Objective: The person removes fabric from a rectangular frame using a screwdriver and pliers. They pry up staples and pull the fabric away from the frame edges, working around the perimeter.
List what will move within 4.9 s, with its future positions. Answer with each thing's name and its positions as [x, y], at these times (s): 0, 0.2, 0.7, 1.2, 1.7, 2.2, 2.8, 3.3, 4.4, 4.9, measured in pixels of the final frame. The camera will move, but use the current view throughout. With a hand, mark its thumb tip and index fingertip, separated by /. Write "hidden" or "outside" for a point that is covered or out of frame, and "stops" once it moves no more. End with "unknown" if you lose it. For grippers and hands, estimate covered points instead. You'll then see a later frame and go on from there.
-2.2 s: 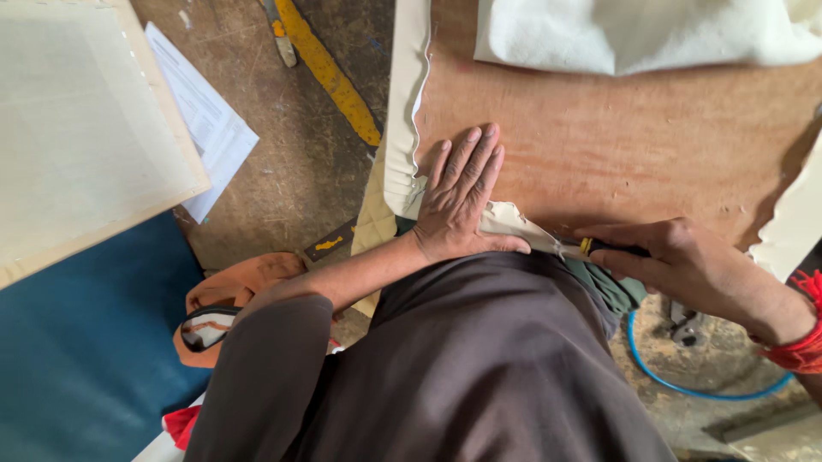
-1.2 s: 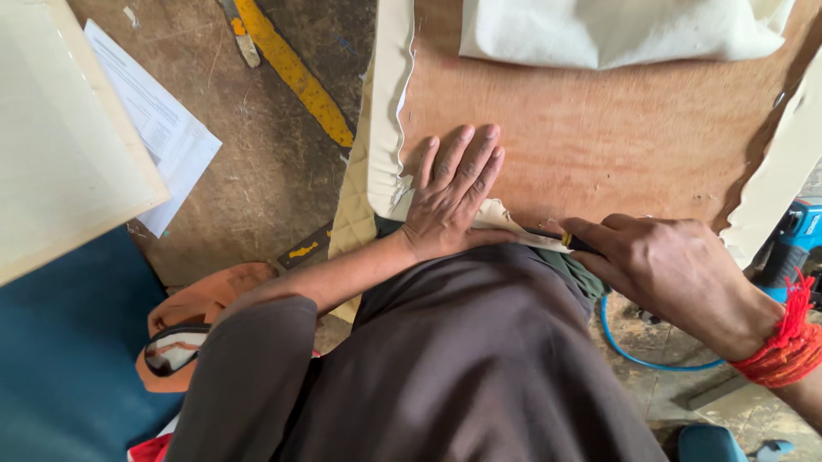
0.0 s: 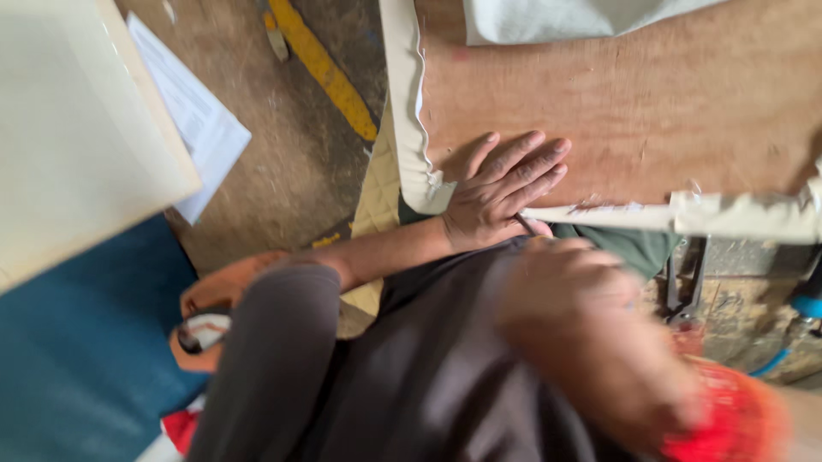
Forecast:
screwdriver with black and yellow handle: [532, 232] [571, 230] [600, 223] [560, 236] [582, 247] [587, 241] [592, 240] [580, 247] [585, 265] [585, 265]
plywood seat frame with cream upholstery: [610, 90] [607, 97] [593, 95] [586, 101] [591, 97] [600, 78] [591, 89] [637, 34] [597, 24] [596, 30]
dark metal pliers: [683, 289] [683, 289] [683, 289] [683, 289] [683, 289] [683, 289] [683, 289] [683, 289] outside outside
left hand: [549, 240]/[555, 165] [542, 259]/[543, 159] [496, 237]/[469, 162] [504, 238]/[482, 149] [473, 221]/[443, 152] [404, 126]/[396, 93] [407, 132]/[399, 105] [394, 130]/[373, 103] [368, 123]/[369, 98] [364, 120]/[368, 95]
right hand: [595, 270]/[610, 264] [631, 256]/[610, 232] [627, 234]/[621, 214] [581, 251]/[589, 225] [597, 249]/[594, 227] [609, 249]/[603, 226] [612, 252]/[627, 229] [598, 244]/[603, 214] unknown

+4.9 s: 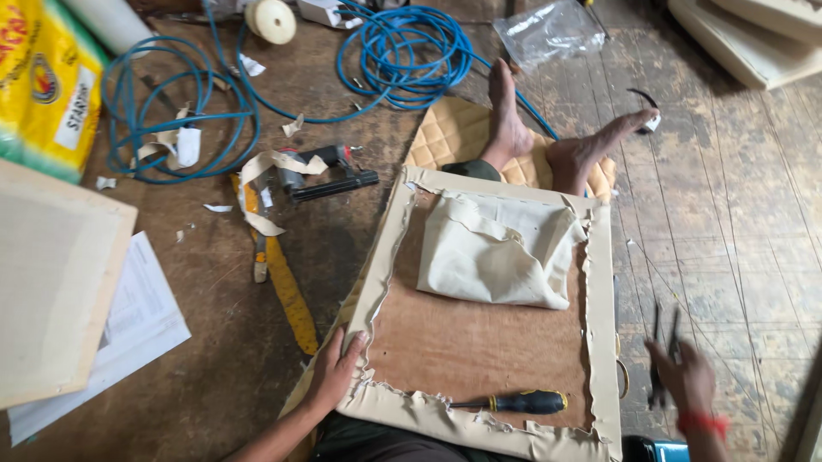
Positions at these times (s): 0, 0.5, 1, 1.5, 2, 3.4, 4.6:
screwdriver with black and yellow handle: [507, 403] [507, 403] [507, 403] [500, 379] [498, 438] outside outside
plywood seat frame with cream upholstery: [488, 312] [488, 311] [486, 330] [491, 327] [496, 335] [519, 339] [516, 337]
dark metal pliers: [663, 355] [633, 284] [607, 221] hidden hidden hidden hidden
left hand: [361, 336]/[363, 327] [330, 377]/[331, 363] [347, 371]/[332, 362] [366, 355]/[365, 347] [380, 353]/[369, 332] [559, 452]/[562, 448] [488, 457]/[512, 450]

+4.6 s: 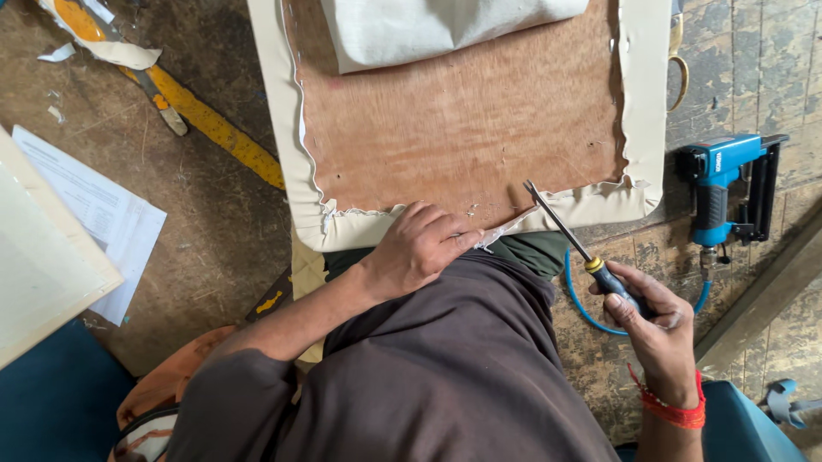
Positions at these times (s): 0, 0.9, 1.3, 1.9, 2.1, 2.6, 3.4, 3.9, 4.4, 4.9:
screwdriver with black and yellow handle: [595, 266] [530, 235] [526, 219] [455, 252] [487, 238] [533, 214] [508, 221] [510, 215] [504, 214] [482, 214]
plywood seat frame with cream upholstery: [460, 71] [445, 104] [462, 95] [452, 100] [447, 106] [440, 106] [429, 124] [437, 112] [436, 107] [444, 116]
left hand: [450, 247]/[475, 233] [312, 229]/[279, 203] [316, 197]/[297, 167] [332, 196]/[300, 173] [327, 200]/[303, 175] [319, 199]/[303, 175] [308, 215]/[271, 177] [302, 199]/[289, 165] [377, 211]/[314, 157] [423, 254]/[349, 162]
right hand: [608, 298]/[611, 264] [538, 265]/[527, 239] [533, 251]/[518, 222] [467, 305]/[453, 280] [478, 296]/[458, 259] [540, 249]/[520, 220] [505, 247]/[487, 223] [511, 241]/[489, 218] [510, 238]/[493, 220] [478, 244]/[473, 219]

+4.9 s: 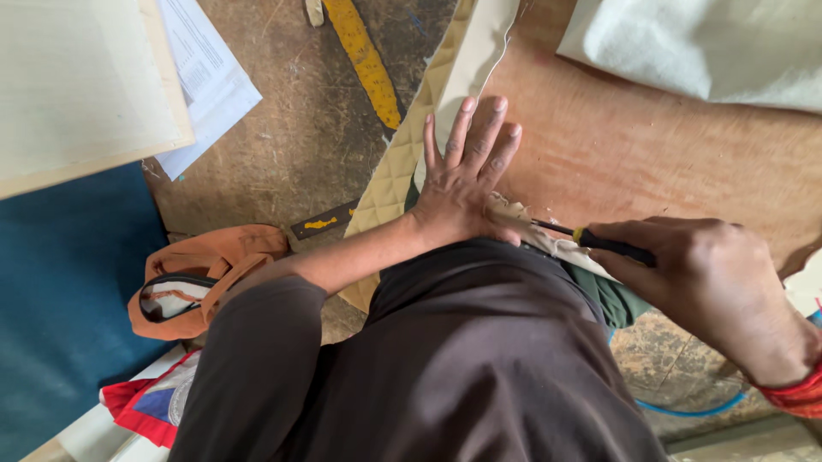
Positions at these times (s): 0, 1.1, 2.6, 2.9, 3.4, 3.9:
screwdriver with black and yellow handle: [583, 236] outside [789, 350] outside [784, 310] outside
plywood seat frame with cream upholstery: [642, 122] [724, 71] [756, 85] [764, 84] [748, 81] [776, 99]
left hand: [527, 248]/[518, 125] [665, 288]/[683, 273] [704, 305]/[716, 290] [676, 294]/[705, 270] [670, 270]/[676, 258] [659, 251]/[661, 235]
right hand: [603, 263]/[606, 237] outside [802, 379]/[791, 355] [791, 358]/[800, 340] [719, 334]/[748, 312] [821, 287]/outside

